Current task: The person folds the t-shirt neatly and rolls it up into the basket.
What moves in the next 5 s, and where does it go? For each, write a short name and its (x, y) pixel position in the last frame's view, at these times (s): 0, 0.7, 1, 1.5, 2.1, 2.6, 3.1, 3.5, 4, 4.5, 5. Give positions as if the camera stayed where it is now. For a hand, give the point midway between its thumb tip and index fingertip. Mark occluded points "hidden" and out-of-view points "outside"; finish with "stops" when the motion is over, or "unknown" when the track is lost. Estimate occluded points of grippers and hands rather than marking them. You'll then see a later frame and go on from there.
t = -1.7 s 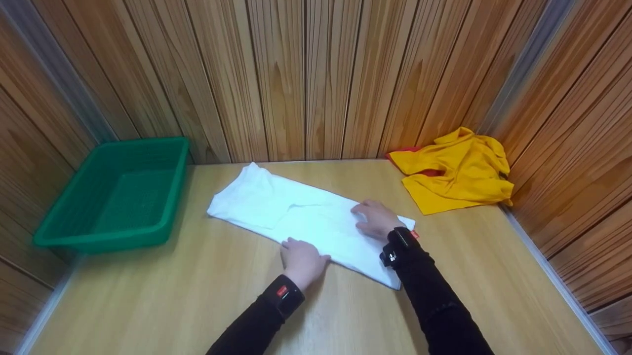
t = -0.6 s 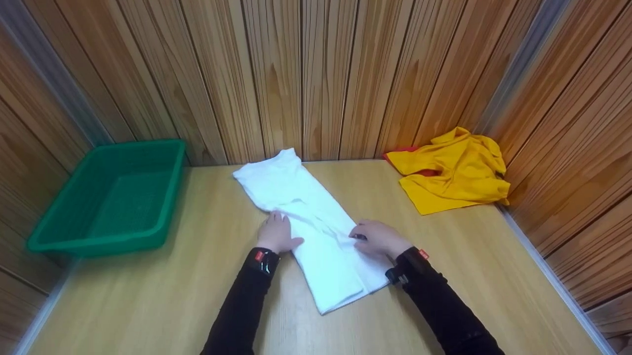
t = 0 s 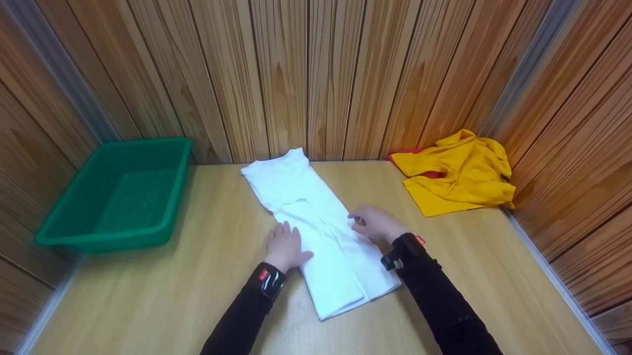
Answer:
left hand: (309, 241) (327, 268) (327, 266) (319, 255) (305, 239) (307, 246) (311, 255) (311, 255) (311, 255) (302, 258) (285, 278)
right hand: (353, 224) (343, 216) (346, 218) (352, 228) (344, 248) (346, 234) (344, 226) (341, 216) (341, 213) (349, 233) (366, 265)

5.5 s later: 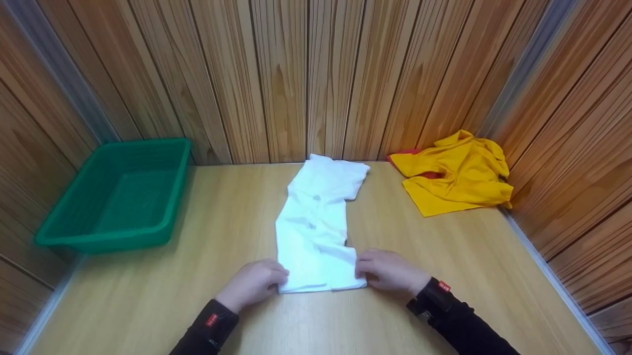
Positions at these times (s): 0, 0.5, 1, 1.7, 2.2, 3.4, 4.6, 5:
left hand: (286, 284) (286, 284) (282, 269) (290, 265) (297, 243) (294, 244) (295, 277) (296, 289)
right hand: (366, 280) (364, 280) (370, 274) (377, 268) (372, 243) (372, 240) (363, 279) (367, 285)

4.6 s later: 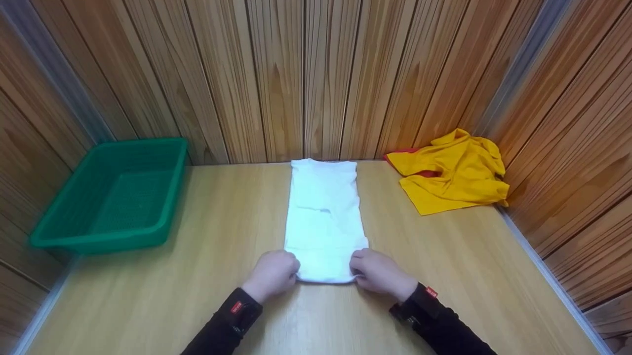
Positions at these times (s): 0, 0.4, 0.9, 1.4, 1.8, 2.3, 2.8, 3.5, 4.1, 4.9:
left hand: (293, 276) (294, 288) (294, 270) (296, 261) (297, 261) (296, 261) (298, 257) (297, 272) (295, 272) (297, 263)
right hand: (361, 277) (365, 283) (363, 262) (361, 256) (363, 254) (349, 270) (348, 271) (350, 270) (355, 266) (353, 258)

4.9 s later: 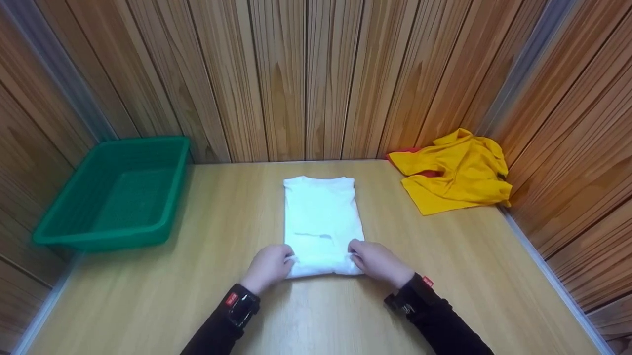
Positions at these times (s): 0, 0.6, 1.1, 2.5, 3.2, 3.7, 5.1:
left hand: (298, 262) (297, 257) (298, 257) (294, 264) (296, 276) (300, 271) (298, 260)
right hand: (354, 257) (353, 252) (348, 257) (351, 265) (359, 271) (356, 264) (351, 261)

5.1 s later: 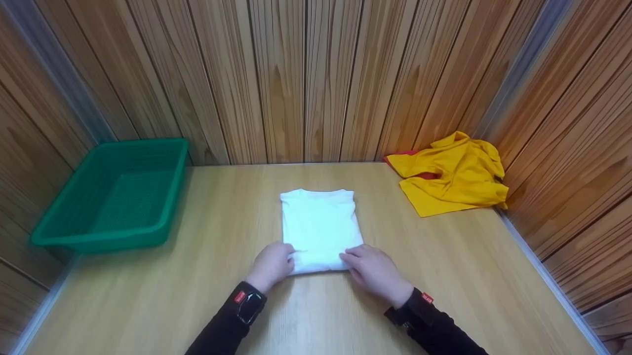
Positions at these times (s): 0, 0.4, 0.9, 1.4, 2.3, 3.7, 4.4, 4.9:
white t-shirt: (320, 232) (320, 230) (320, 230) (322, 236) (322, 238) (322, 238) (322, 238) (324, 250)
left hand: (297, 262) (295, 261) (294, 265) (294, 271) (295, 263) (296, 261) (294, 267) (293, 282)
right hand: (349, 262) (350, 262) (351, 260) (353, 267) (351, 258) (347, 268) (348, 264) (352, 275)

